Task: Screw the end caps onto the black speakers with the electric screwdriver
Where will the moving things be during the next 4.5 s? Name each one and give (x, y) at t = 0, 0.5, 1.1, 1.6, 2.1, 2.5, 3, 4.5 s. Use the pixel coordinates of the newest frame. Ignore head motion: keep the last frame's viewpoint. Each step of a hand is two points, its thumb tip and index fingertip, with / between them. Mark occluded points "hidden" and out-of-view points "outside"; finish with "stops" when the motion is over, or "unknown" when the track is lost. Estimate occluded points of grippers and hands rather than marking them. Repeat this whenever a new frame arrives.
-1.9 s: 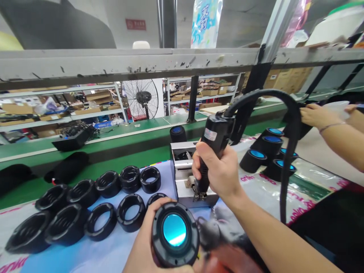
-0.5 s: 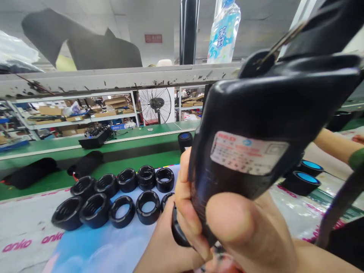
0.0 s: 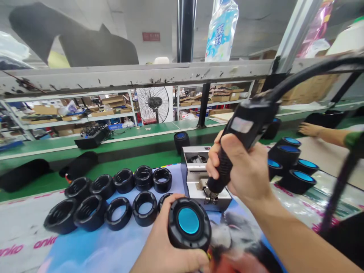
black electric screwdriver: (236, 146) (223, 156) (223, 154) (222, 153) (248, 134) (225, 157) hidden (278, 214)
left hand: (210, 262)/(185, 199) (219, 261)/(183, 197) (221, 261)/(186, 197) (224, 261)/(187, 197) (212, 261)/(186, 198) (213, 260)/(186, 198) (217, 266)/(190, 201) (217, 268)/(175, 200)
right hand: (224, 135)/(219, 146) (208, 142)/(213, 154) (207, 141)/(215, 152) (206, 139)/(215, 151) (239, 126)/(228, 140) (206, 148)/(215, 162) unknown

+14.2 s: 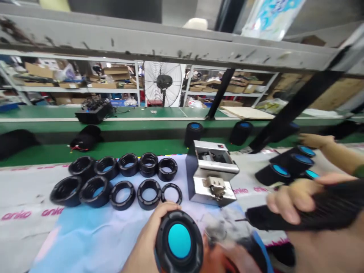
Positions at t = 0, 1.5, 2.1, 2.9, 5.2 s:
black electric screwdriver: (316, 209) hidden (343, 141) (279, 164) hidden
black speaker with blue disc and end cap: (179, 243) (203, 226) (205, 225) (201, 225) (207, 233)
left hand: outside/(179, 208) (220, 262)/(202, 199) (223, 264)/(213, 207) (225, 269)/(194, 196) outside/(214, 204)

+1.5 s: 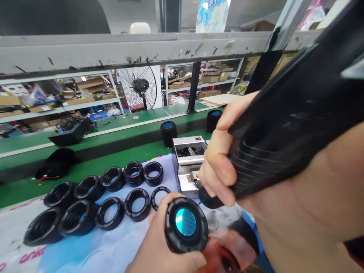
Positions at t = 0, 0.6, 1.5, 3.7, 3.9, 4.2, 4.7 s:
black electric screwdriver: hidden (233, 131) (226, 152) hidden hidden hidden hidden
black speaker with blue disc and end cap: (187, 226) (186, 225) (185, 225) (186, 234) (186, 234) (186, 231) (187, 228)
left hand: (203, 260)/(184, 197) (204, 261)/(193, 204) (207, 265)/(179, 196) outside/(192, 201) outside/(193, 202) unknown

